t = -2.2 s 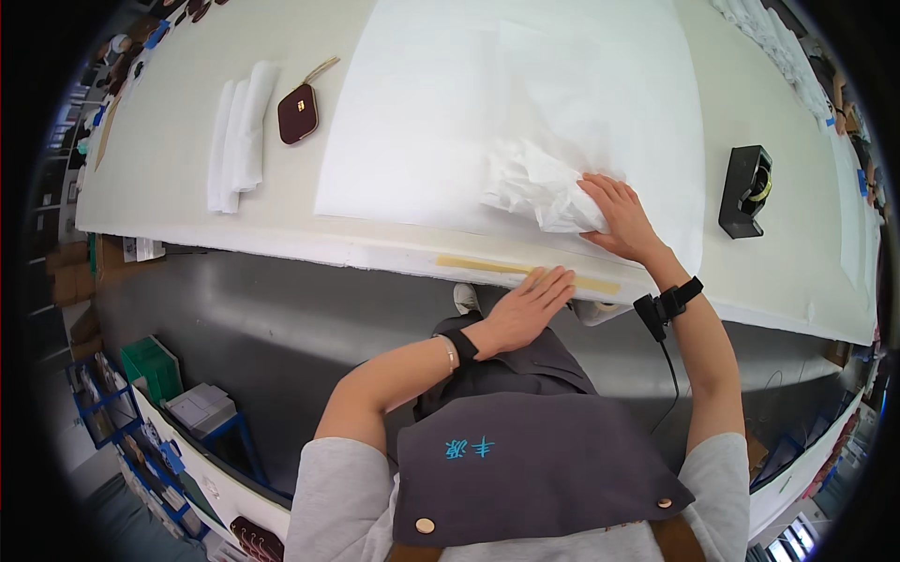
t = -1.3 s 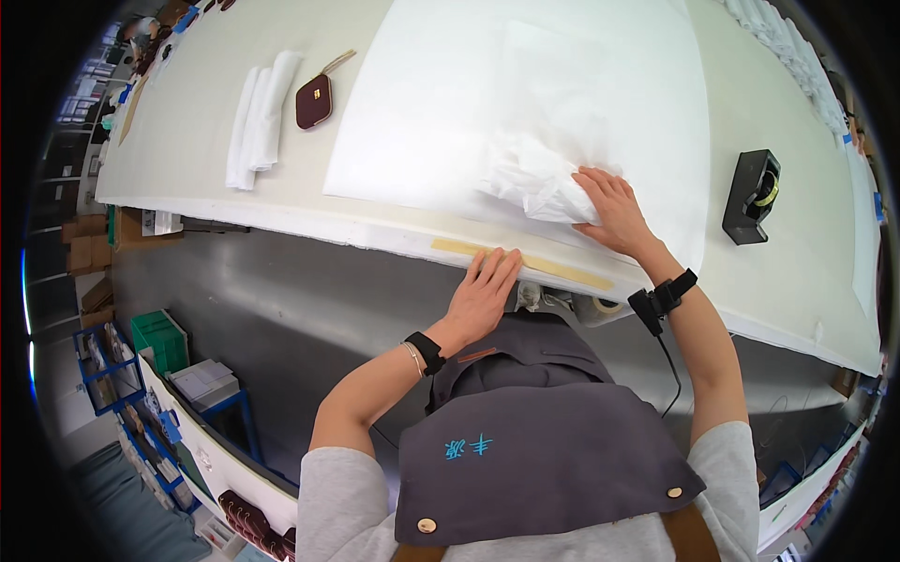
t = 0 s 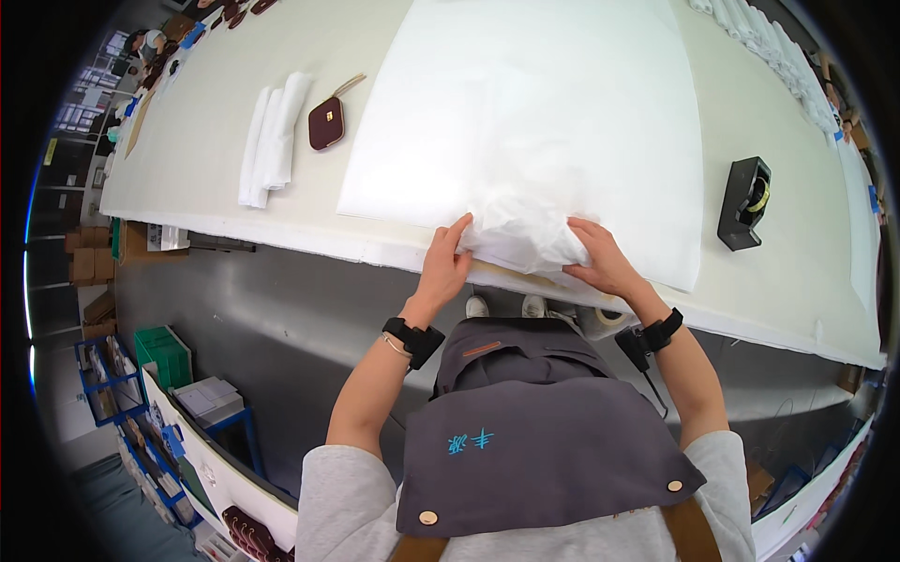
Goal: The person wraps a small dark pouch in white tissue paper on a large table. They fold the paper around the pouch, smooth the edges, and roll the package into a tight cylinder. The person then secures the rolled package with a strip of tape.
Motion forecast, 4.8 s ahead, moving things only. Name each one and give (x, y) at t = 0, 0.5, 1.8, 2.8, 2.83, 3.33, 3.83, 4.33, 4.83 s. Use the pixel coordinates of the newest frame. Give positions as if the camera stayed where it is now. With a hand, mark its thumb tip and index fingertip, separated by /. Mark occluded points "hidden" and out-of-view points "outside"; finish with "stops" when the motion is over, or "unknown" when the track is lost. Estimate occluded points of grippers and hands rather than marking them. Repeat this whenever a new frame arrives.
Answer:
white tissue paper: (526, 214) (564, 216) (544, 234) (531, 223) (531, 221) (529, 204) (546, 201) (559, 204) (550, 196)
left hand: (468, 256)/(469, 217) (499, 266)/(525, 223) (477, 261)/(507, 228) (471, 230)/(484, 198) (475, 235)/(488, 202) (578, 315)/(611, 272) (536, 294)/(566, 254) (534, 298)/(561, 255) (535, 303)/(560, 254)
right hand: (564, 270)/(563, 228) (582, 254)/(586, 239) (601, 272)/(599, 245) (605, 273)/(599, 245) (606, 272)/(599, 244) (599, 268)/(596, 244) (615, 179)/(633, 159) (654, 148)/(656, 141) (615, 127)/(601, 112)

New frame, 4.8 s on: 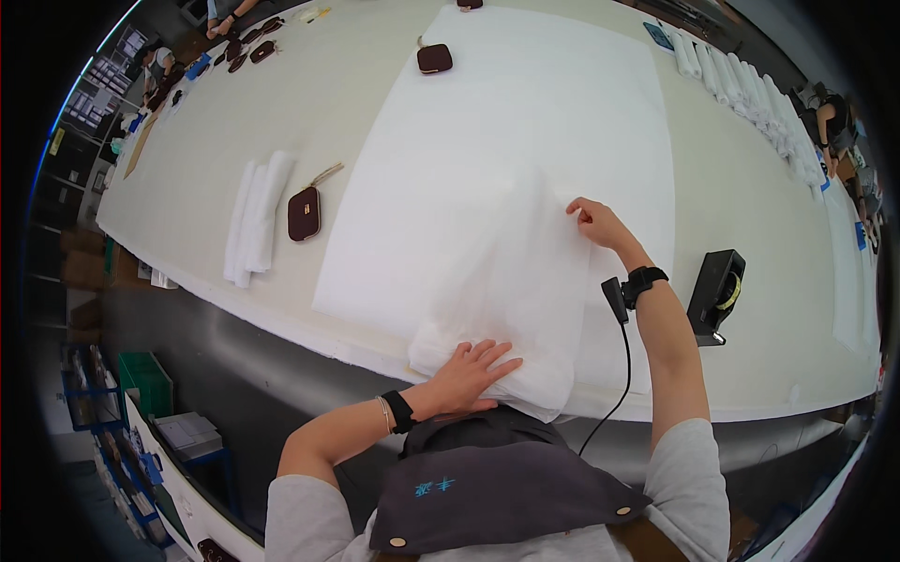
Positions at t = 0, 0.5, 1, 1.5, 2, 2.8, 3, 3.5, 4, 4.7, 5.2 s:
white tissue paper: (513, 302) (508, 302) (508, 298) (492, 291) (495, 273) (522, 270) (533, 269) (533, 259) (532, 260) (525, 258) (533, 265)
left hand: (492, 404)/(518, 361) (496, 415)/(521, 371) (520, 204)/(530, 190) (461, 178)/(463, 181) (487, 356)/(498, 336) (473, 380)/(501, 368) (470, 375)/(495, 368) (469, 377)/(490, 367) (467, 375)/(489, 367) (469, 373)/(486, 363) (468, 365)/(489, 358)
right hand: (586, 225)/(574, 209) (587, 229)/(582, 225) (512, 407)/(521, 367) (513, 395)/(525, 360) (513, 383)/(525, 351) (544, 187)/(552, 191) (558, 186)/(570, 191) (564, 175)/(576, 190) (569, 174)/(579, 190) (568, 263)/(571, 260) (550, 312)/(562, 301)

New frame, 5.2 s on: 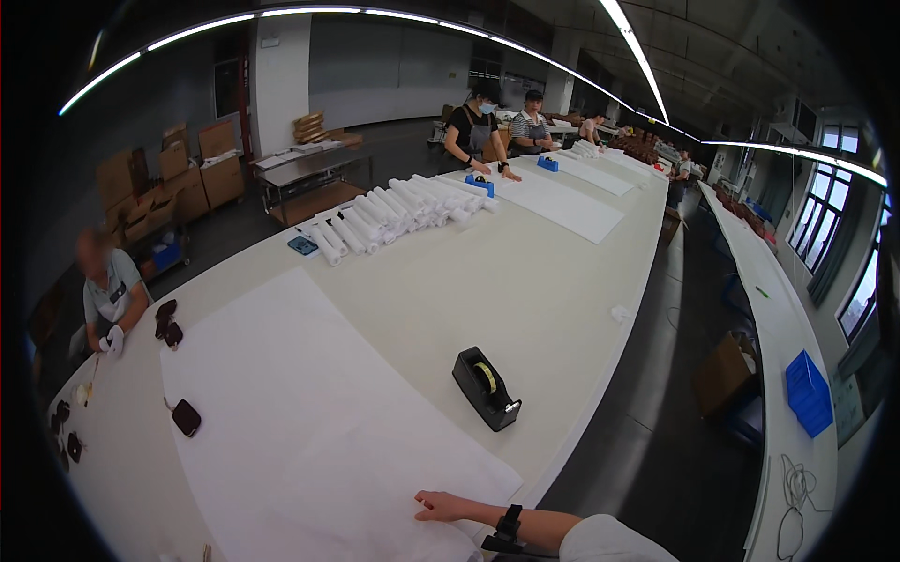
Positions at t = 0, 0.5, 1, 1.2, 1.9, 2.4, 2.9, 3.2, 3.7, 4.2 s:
white tissue paper: (373, 506) (369, 507) (380, 529) (380, 532) (370, 538) (370, 532) (386, 533) (386, 543) (372, 531) (367, 533)
left hand: outside outside outside outside/(432, 561) (287, 503)/(276, 487) (269, 489)/(265, 487) outside outside outside/(421, 553) outside/(430, 556)
right hand: (415, 518)/(415, 502) (423, 509)/(433, 508) (433, 487)/(441, 493) (435, 485)/(442, 492) outside/(433, 546) (470, 543)/(451, 531) (460, 523)/(453, 507) (448, 552)/(416, 541) (446, 560)/(418, 541) (295, 465)/(288, 461)

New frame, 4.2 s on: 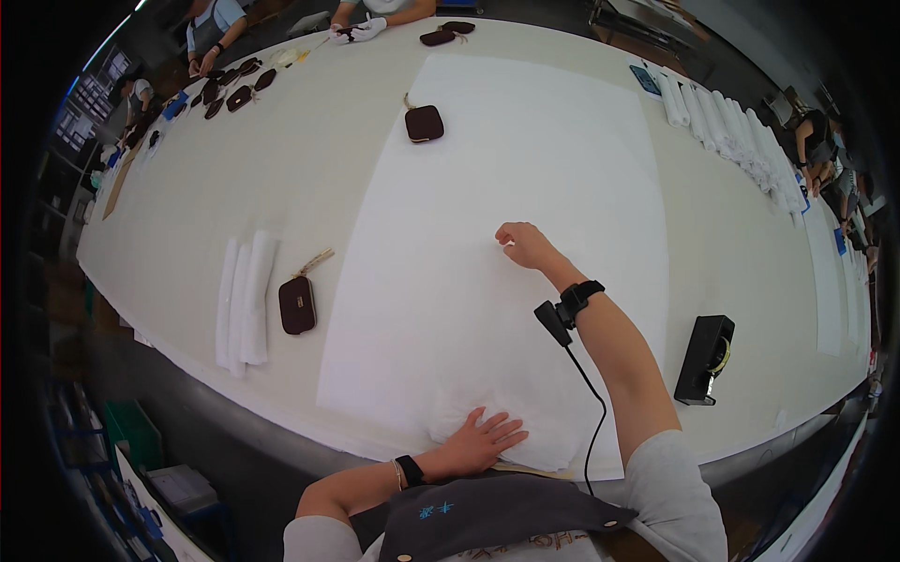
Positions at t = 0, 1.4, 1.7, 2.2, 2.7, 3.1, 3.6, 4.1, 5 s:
white tissue paper: (506, 365) (502, 370) (508, 371) (504, 371) (495, 370) (495, 363) (488, 373) (503, 367) (516, 360)
left hand: (494, 457)/(525, 432) (486, 463)/(520, 437) (484, 456)/(515, 430) (484, 447)/(503, 416) (478, 452)/(493, 422) (477, 441)/(488, 412) (474, 411)/(472, 381) (494, 361)/(486, 355) (516, 391)/(509, 387)
right hand: (506, 249)/(502, 240) (540, 367)/(540, 335) (565, 362)/(573, 336) (533, 461)/(541, 426) (527, 457)/(523, 427) (523, 447)/(527, 417) (530, 445)/(520, 431) (540, 446)/(536, 432) (537, 446)/(536, 436)

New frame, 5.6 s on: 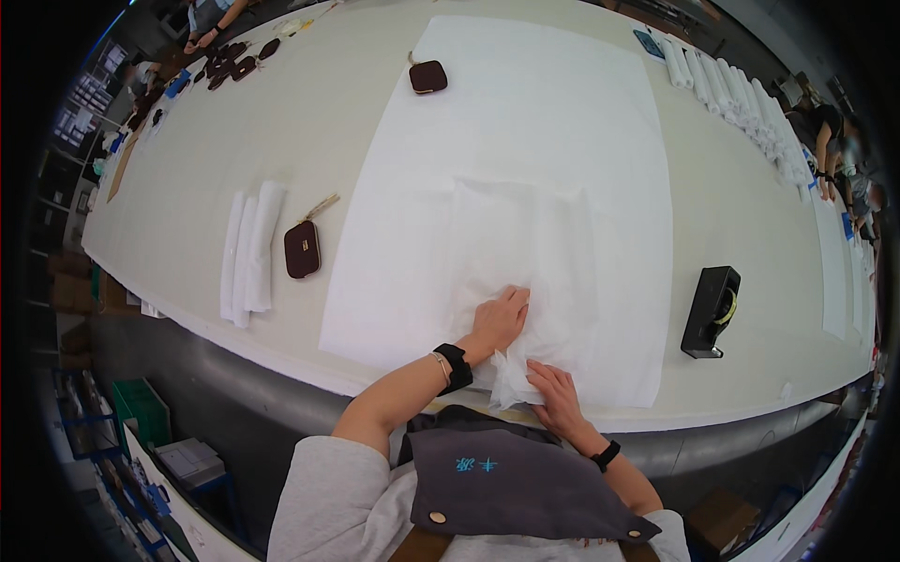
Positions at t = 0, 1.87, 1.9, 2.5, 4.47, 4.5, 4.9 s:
white tissue paper: (523, 295) (499, 311) (498, 311) (495, 315) (508, 319) (508, 317) (505, 303)
left hand: (525, 306)/(524, 296) (446, 258)/(434, 242) (445, 260)/(431, 243) (466, 389)/(473, 359) (481, 389)/(498, 366) (482, 387)/(498, 365) (496, 388)/(510, 344)
right hand: (533, 402)/(530, 376) (518, 406)/(509, 375) (518, 406)/(510, 375) (517, 402)/(508, 371) (566, 386)/(556, 361) (564, 386)/(556, 361) (530, 389)/(530, 361)

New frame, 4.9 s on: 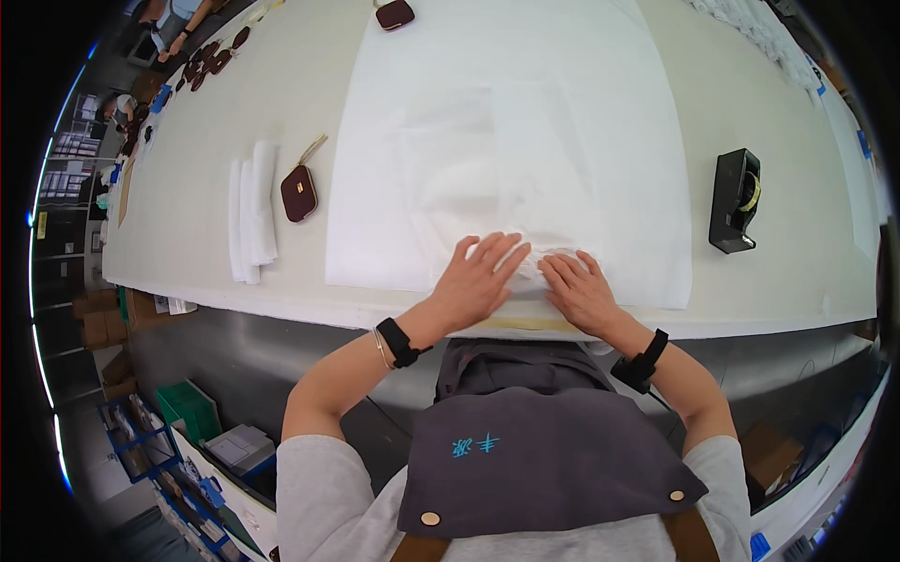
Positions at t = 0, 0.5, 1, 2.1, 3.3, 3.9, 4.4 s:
white tissue paper: (506, 204) (500, 207) (495, 200) (487, 205) (496, 215) (480, 206) (471, 216)
left hand: (511, 296)/(517, 244) (504, 287)/(516, 256) (500, 290)/(505, 259) (508, 297)/(520, 262) (512, 289)/(511, 258) (498, 261)/(488, 257) (466, 284)/(453, 261)
right hand: (550, 297)/(544, 263) (542, 290)/(532, 260) (532, 223)/(511, 199) (505, 223)/(486, 206) (561, 282)/(545, 246) (546, 210)/(545, 196) (538, 233)/(533, 219)

